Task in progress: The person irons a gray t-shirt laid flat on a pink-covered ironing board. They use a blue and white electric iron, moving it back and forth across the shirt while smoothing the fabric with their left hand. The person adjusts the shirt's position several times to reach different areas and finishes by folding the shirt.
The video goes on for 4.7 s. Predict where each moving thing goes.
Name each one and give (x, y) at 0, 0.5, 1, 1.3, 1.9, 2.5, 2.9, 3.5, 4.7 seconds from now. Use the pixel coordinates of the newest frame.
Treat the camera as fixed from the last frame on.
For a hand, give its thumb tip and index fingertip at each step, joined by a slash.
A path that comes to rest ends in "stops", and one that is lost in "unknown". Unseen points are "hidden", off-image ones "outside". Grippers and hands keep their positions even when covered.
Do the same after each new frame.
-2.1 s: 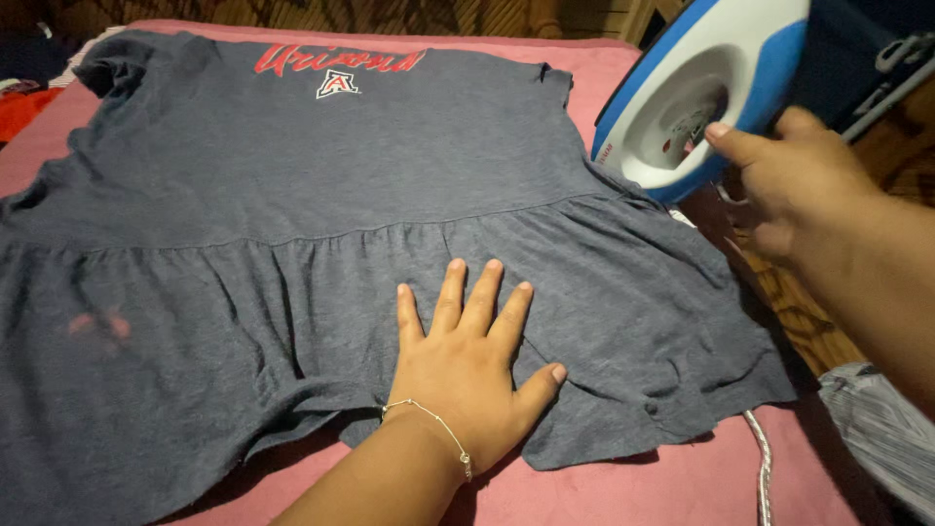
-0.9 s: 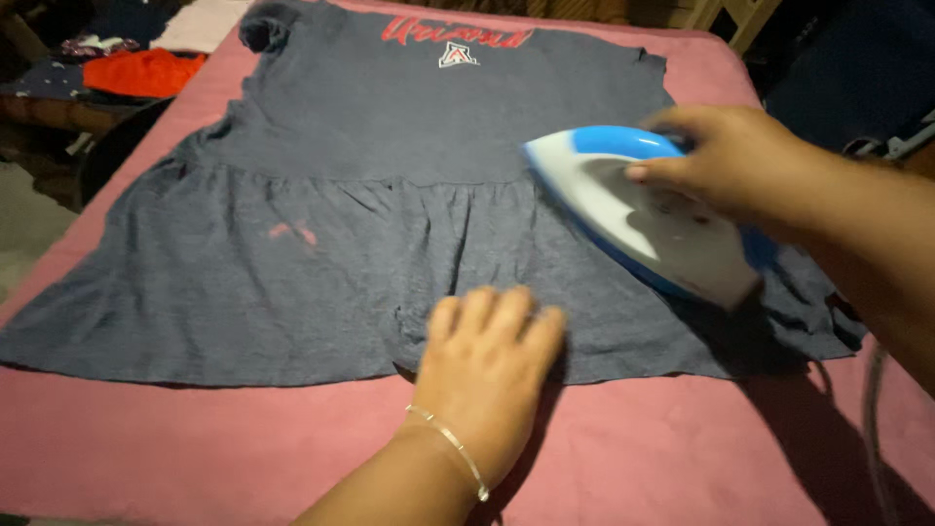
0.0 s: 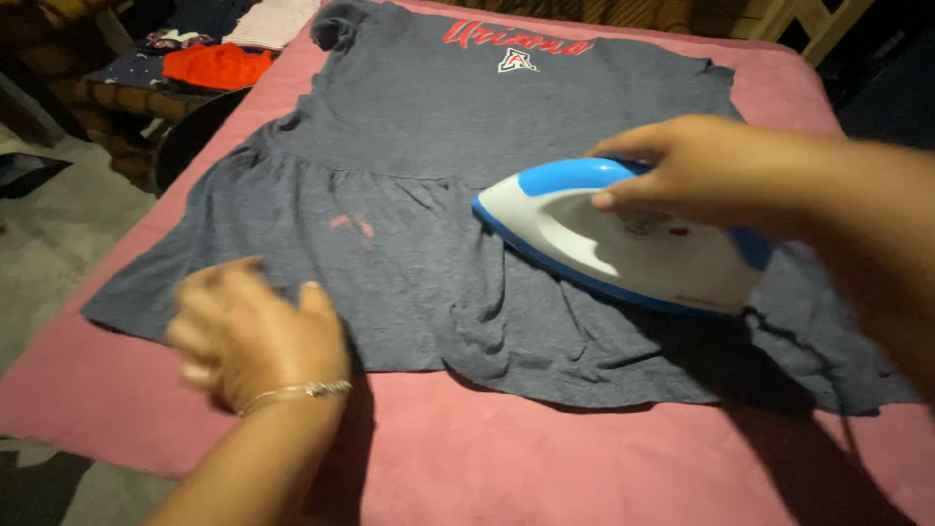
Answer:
blue and white electric iron: (628, 234) (606, 244) (621, 241) (584, 279) (612, 231) (616, 308) (588, 266) (493, 330) (437, 226)
gray Arizona t-shirt: (475, 197) (456, 203) (463, 198) (456, 204) (438, 211) (500, 218) (495, 206) (497, 206) (486, 195)
left hand: (308, 293)/(253, 271) (217, 294)/(189, 295) (228, 309)/(199, 275) (298, 318)/(276, 279) (427, 355)/(427, 346) (429, 359)/(429, 331) (374, 323)/(300, 307) (249, 247)/(187, 266) (251, 120)/(241, 116)
right hand: (608, 212)/(599, 178) (581, 218)/(586, 172) (593, 220)/(586, 177) (595, 277)/(571, 225) (602, 217)/(597, 162) (580, 303)/(551, 253) (552, 235)/(546, 199) (439, 310)/(435, 271) (382, 195)/(418, 185)

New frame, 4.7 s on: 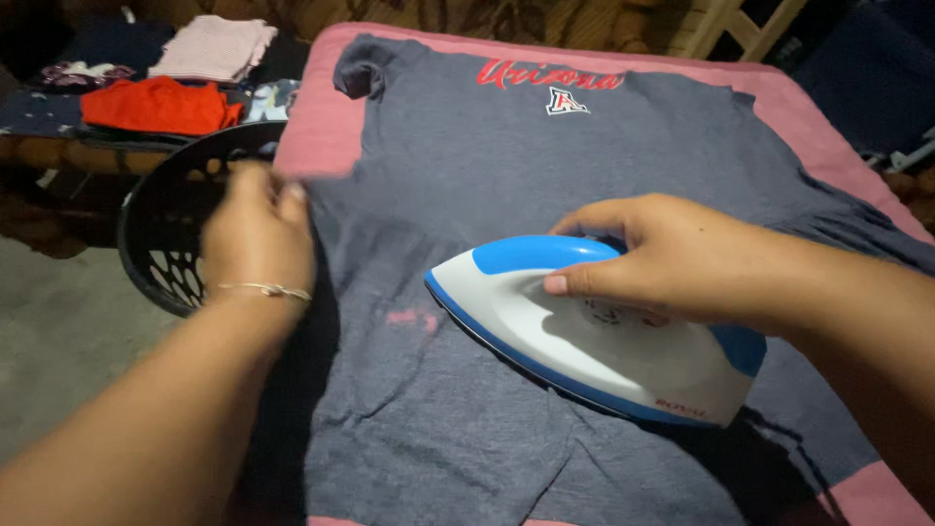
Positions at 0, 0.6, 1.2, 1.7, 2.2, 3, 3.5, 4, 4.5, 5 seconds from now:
blue and white electric iron: (599, 324) (426, 398) (663, 266) (793, 343) outside outside outside outside outside (865, 339)
gray Arizona t-shirt: (562, 248) (567, 254) (567, 299) (625, 279) (649, 280) (759, 274) (684, 287) (605, 260) (624, 233) (624, 233)
left hand: (308, 192)/(290, 186) (240, 301)/(225, 314) outside/(589, 466) (600, 470)/(604, 450) (840, 458)/(854, 436) outside/(934, 429) (890, 505)/(887, 493) (759, 410)/(721, 323) (749, 310)/(728, 241) (725, 288)/(711, 237)
right hand: (533, 294)/(549, 269) (388, 392)/(358, 341) (634, 267)/(639, 209) (744, 322)/(752, 288) outside outside outside outside outside/(919, 248) (870, 284)/(913, 210)

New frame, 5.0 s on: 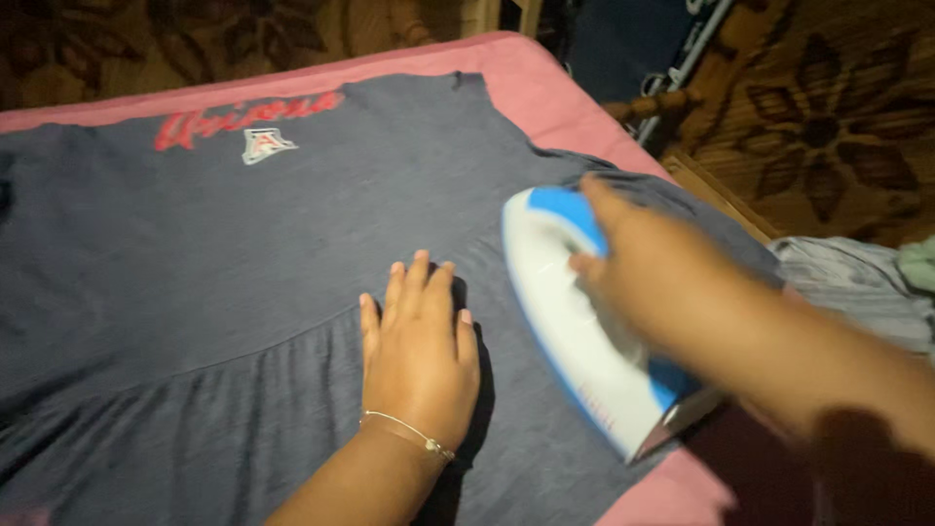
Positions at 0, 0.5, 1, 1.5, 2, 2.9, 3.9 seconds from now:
blue and white electric iron: (599, 319) (601, 285) (601, 285) (601, 285) (592, 291) (640, 295) (640, 295)
gray Arizona t-shirt: (314, 314) (314, 314) (481, 170) (568, 141) (539, 157) (424, 185) (479, 168)
left hand: (463, 318)/(441, 265) (488, 251)/(472, 234) (601, 139)/(602, 131) (632, 128)/(628, 120) (559, 101)/(573, 79) (583, 143)/(582, 133) (620, 120)/(608, 116)
right hand: (579, 270)/(595, 183) (748, 190)/(738, 185) (740, 207)/(734, 196) (806, 184)/(786, 182) (643, 252)/(667, 249) (717, 170)/(709, 178) (792, 172)/(759, 184)

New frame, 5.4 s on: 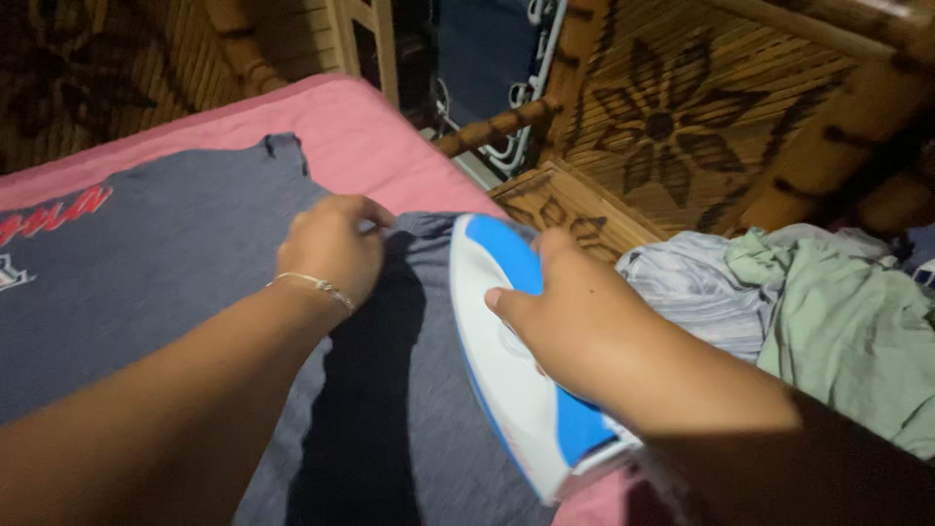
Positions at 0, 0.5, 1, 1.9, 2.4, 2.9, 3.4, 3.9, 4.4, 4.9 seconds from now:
blue and white electric iron: (529, 351) (541, 344) (592, 343) (539, 405) (367, 469) outside outside (352, 525) outside outside
gray Arizona t-shirt: (219, 300) (239, 281) (150, 426) stops
left hand: (371, 236)/(385, 226) (391, 246)/(415, 196) (380, 409)/(334, 332) outside/(158, 467) outside outside outside outside outside outside
right hand: (489, 294)/(532, 253) (527, 283)/(568, 264) (546, 290)/(589, 283) (463, 396)/(517, 349) (197, 512)/(252, 412) outside outside outside outside outside

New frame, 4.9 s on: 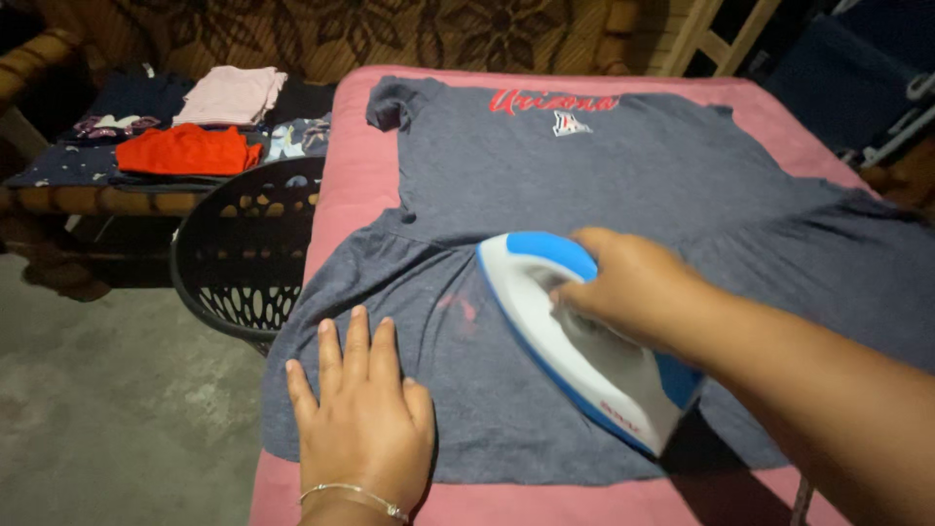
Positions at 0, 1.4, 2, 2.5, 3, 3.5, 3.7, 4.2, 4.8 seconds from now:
blue and white electric iron: (587, 336) (510, 386) (491, 364) (460, 386) (485, 348) (461, 322) (468, 324) (343, 407) (601, 365)
gray Arizona t-shirt: (584, 248) (595, 259) (591, 264) (584, 263) (589, 262) (584, 257) (583, 257) (590, 265) (643, 271)
left hand: (402, 385)/(377, 319) (242, 380)/(229, 394) (246, 384)/(212, 396) (279, 317)/(248, 327) (366, 223)/(357, 225) (337, 280)/(321, 288) (315, 324)/(312, 342) (250, 328)/(253, 349) (440, 374)/(395, 312)
right hand: (547, 306)/(557, 277) (478, 355)/(480, 305) (469, 329)/(482, 292) (415, 344)/(458, 338) (443, 307)/(474, 312) (410, 267)/(452, 260) (415, 273)/(458, 266) (337, 401)/(381, 372) (531, 303)/(568, 309)

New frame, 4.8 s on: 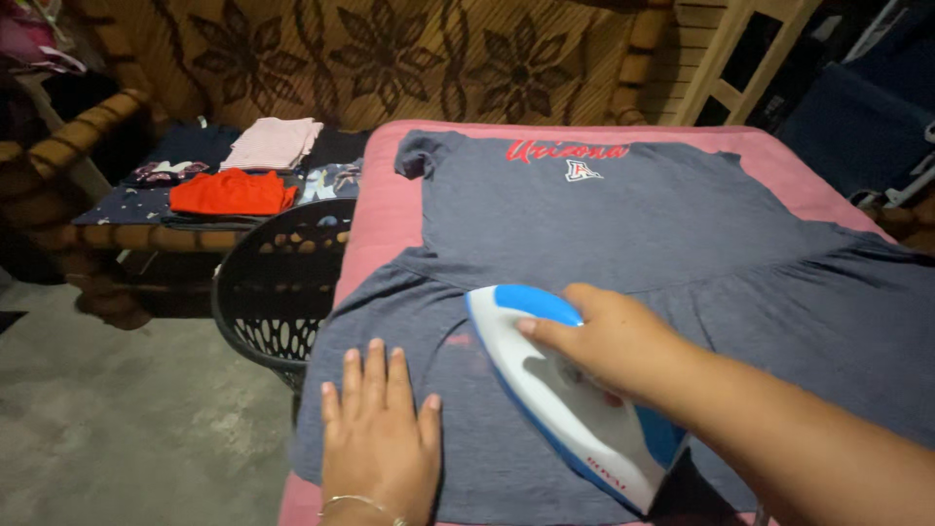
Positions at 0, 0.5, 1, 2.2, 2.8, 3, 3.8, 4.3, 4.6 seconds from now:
blue and white electric iron: (577, 392) (634, 398) (664, 427) (737, 418) (828, 441) (819, 434) (840, 478) (716, 391) (676, 435)
left hand: (434, 399)/(396, 341) (442, 403)/(397, 339) (432, 393)/(400, 341) (581, 399)/(534, 331) (572, 401)/(528, 332) (575, 401)/(530, 331) (534, 404)/(504, 335) (470, 405)/(449, 343) (456, 395)/(435, 341)
right hand: (511, 333)/(549, 339) (584, 351)/(615, 325) (598, 379)/(640, 381) (701, 387)/(728, 370) (766, 379)/(809, 384) (763, 368)/(821, 369) (774, 400)/(816, 415) (657, 350)/(690, 347) (632, 420)/(642, 395)

